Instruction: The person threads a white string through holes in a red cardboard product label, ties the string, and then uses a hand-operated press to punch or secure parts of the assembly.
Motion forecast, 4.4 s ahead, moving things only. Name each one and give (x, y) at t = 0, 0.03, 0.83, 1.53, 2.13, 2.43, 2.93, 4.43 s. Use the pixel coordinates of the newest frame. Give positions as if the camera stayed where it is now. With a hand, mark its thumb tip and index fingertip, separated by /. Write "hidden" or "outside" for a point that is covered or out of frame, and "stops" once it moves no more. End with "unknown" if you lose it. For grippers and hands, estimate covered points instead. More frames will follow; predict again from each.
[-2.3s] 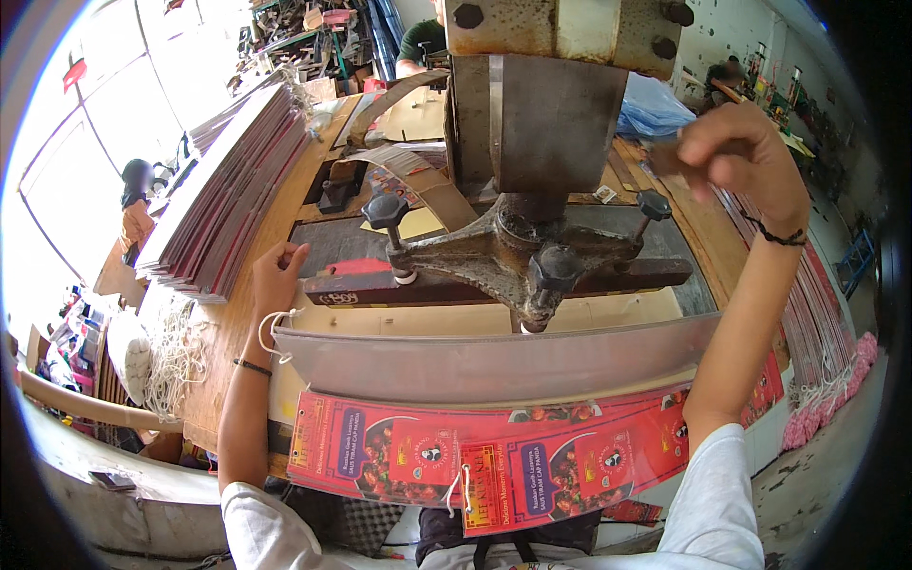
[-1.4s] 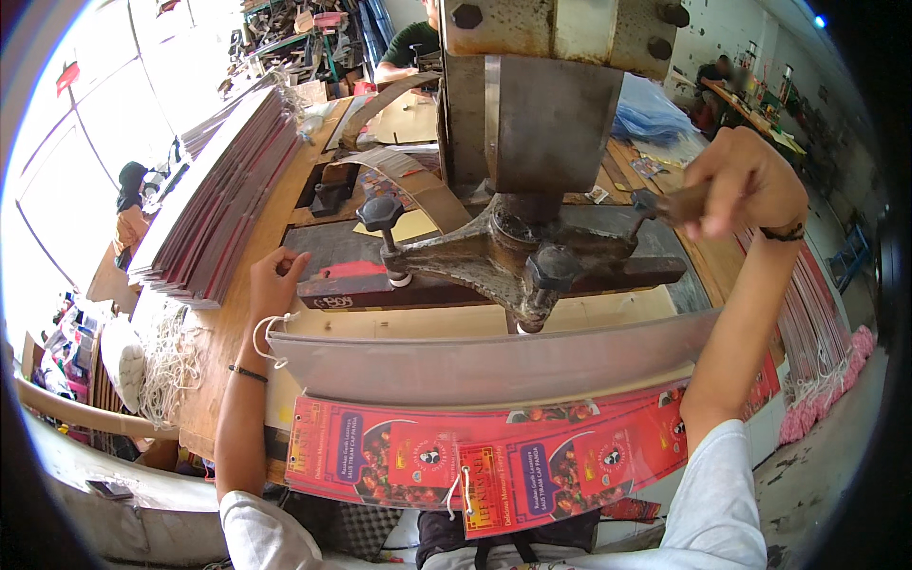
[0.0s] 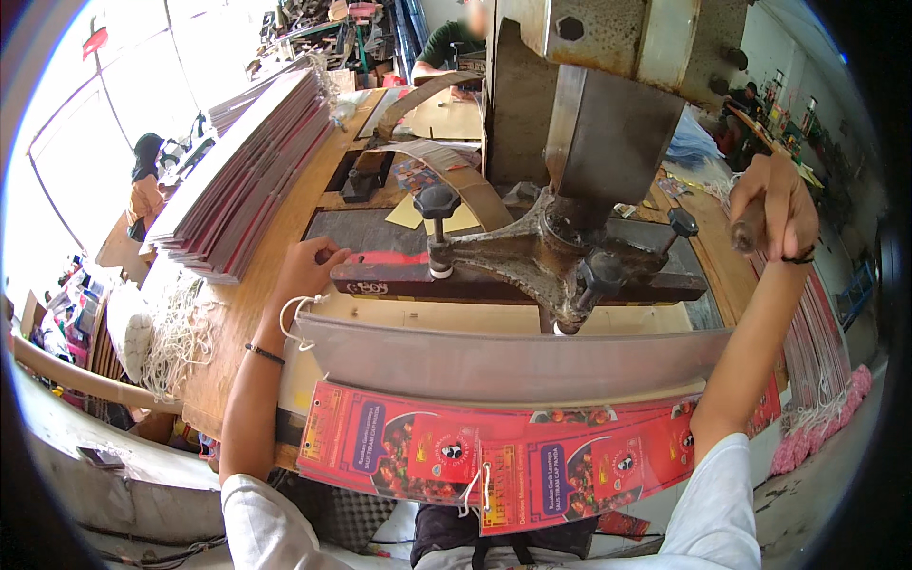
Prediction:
wooden-handled awl: (747, 229) (733, 206) (719, 200) (689, 201) (644, 196) (646, 194) (642, 200) (645, 171)
right hand: (799, 248)/(768, 254) (765, 226)/(741, 228) (734, 187)/(718, 180) (718, 214)/(727, 181) (663, 203)/(652, 187) (663, 199)/(647, 183) (661, 202)/(645, 188) (620, 197)/(622, 186)

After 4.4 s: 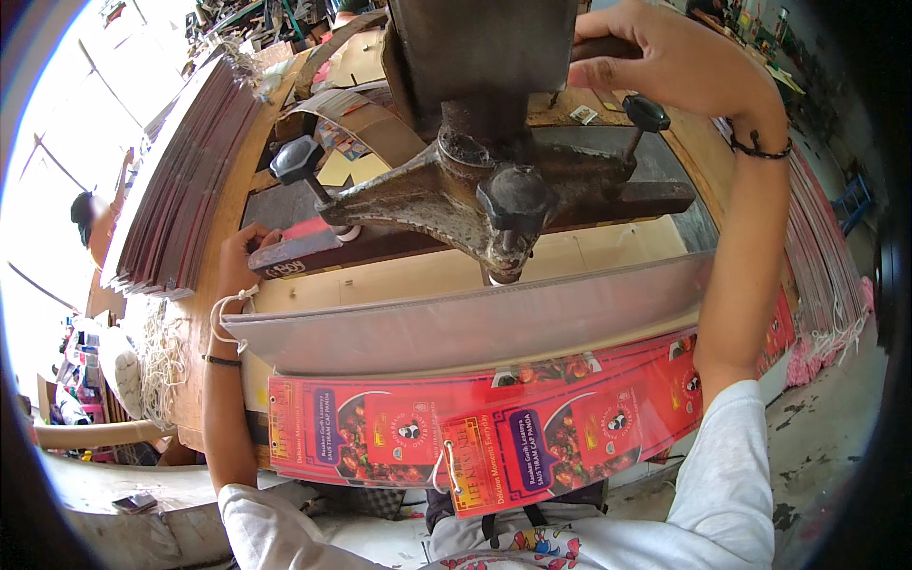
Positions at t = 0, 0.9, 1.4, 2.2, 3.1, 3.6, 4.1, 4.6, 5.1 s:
wooden-handled awl: (598, 51) (592, 88) (602, 102) (605, 123) (597, 151) (642, 105) (544, 136) (544, 142) (543, 146)
right hand: (567, 88)/(573, 77) (580, 97)/(572, 89) (603, 123)/(594, 100) (600, 138)/(614, 109) (620, 187)/(601, 144) (660, 145)/(613, 80) (591, 153)/(577, 102) (584, 164)/(552, 106) (585, 177)/(538, 123)

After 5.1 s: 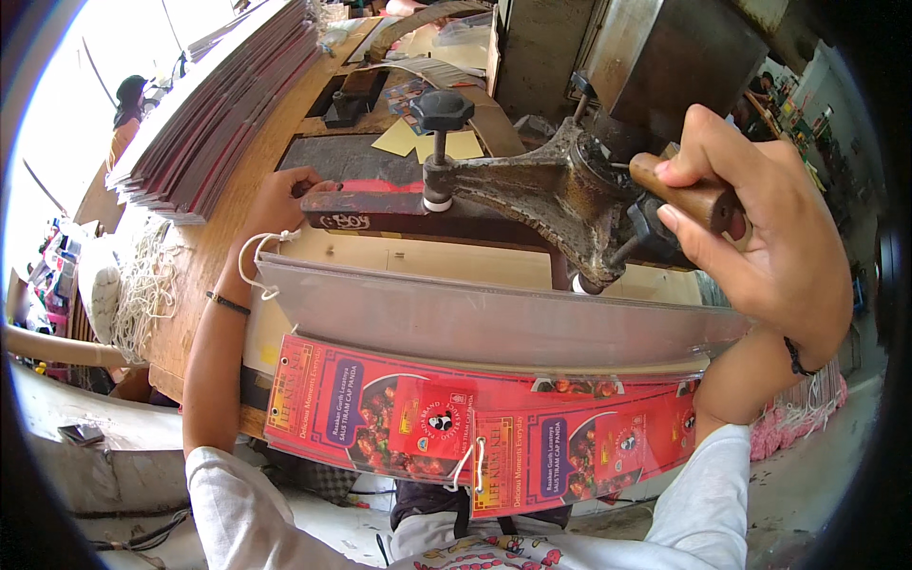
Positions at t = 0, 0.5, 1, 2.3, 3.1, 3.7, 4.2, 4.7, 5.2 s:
wooden-handled awl: (678, 190) (669, 187) (652, 176) (684, 179) (687, 158) (707, 165) (690, 178) (658, 177) (582, 164)
left hand: (335, 186)/(327, 193) (334, 185)/(324, 192) (339, 186)/(326, 193) (335, 185)/(327, 193) (319, 165)/(314, 178) (335, 168)/(325, 171) (419, 419)/(475, 390) (517, 447)/(554, 417) (498, 515)/(560, 488)
right hand: (697, 225)/(686, 172) (681, 213)/(677, 174) (665, 197)/(666, 166) (700, 213)/(698, 171) (705, 185)/(703, 150) (716, 188)/(723, 153) (705, 211)/(709, 173) (655, 197)/(672, 167) (606, 187)/(600, 157)

